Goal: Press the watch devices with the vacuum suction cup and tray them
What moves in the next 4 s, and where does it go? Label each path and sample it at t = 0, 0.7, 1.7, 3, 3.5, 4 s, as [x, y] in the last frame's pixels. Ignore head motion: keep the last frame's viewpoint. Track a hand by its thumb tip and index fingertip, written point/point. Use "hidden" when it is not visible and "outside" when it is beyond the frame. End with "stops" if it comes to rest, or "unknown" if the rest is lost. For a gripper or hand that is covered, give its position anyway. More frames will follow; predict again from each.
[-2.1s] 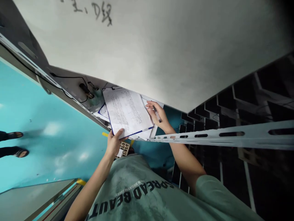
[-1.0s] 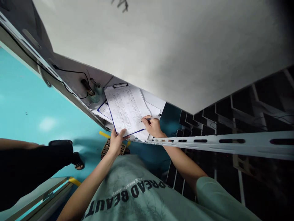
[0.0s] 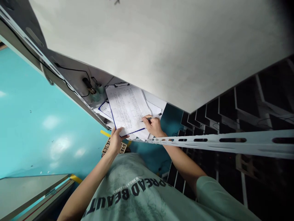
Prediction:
pen: [152, 117] [162, 118] [162, 121] [170, 120] [158, 125] [158, 124]
left hand: [123, 128]/[122, 126] [123, 128]/[122, 126] [120, 129]/[122, 127] [113, 128]/[116, 123] [113, 131]/[118, 127] [112, 134]/[117, 131]
right hand: [143, 118]/[143, 122] [156, 112]/[153, 109] [150, 116]/[152, 113] [163, 111]/[158, 111] [150, 124]/[152, 116] [150, 125]/[151, 117]

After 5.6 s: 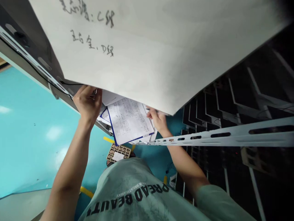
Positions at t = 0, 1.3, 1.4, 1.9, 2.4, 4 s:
pen: [153, 110] [139, 112] [139, 112] [139, 112] [140, 112] [156, 117]
white paper form sheet: [109, 97] [108, 97] [107, 97] [107, 97] [108, 97] [133, 128]
right hand: [149, 110]/[145, 110] [132, 114]/[132, 117] [132, 114]/[132, 117] [132, 114]/[133, 117] [132, 114]/[133, 117] [147, 119]/[148, 119]

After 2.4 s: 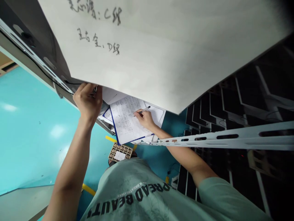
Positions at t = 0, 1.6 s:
pen: [142, 111] [160, 117]
white paper form sheet: [111, 95] [136, 127]
left hand: [100, 90]/[99, 96] [129, 129]/[131, 128]
right hand: [135, 113]/[135, 116] [151, 118]/[152, 118]

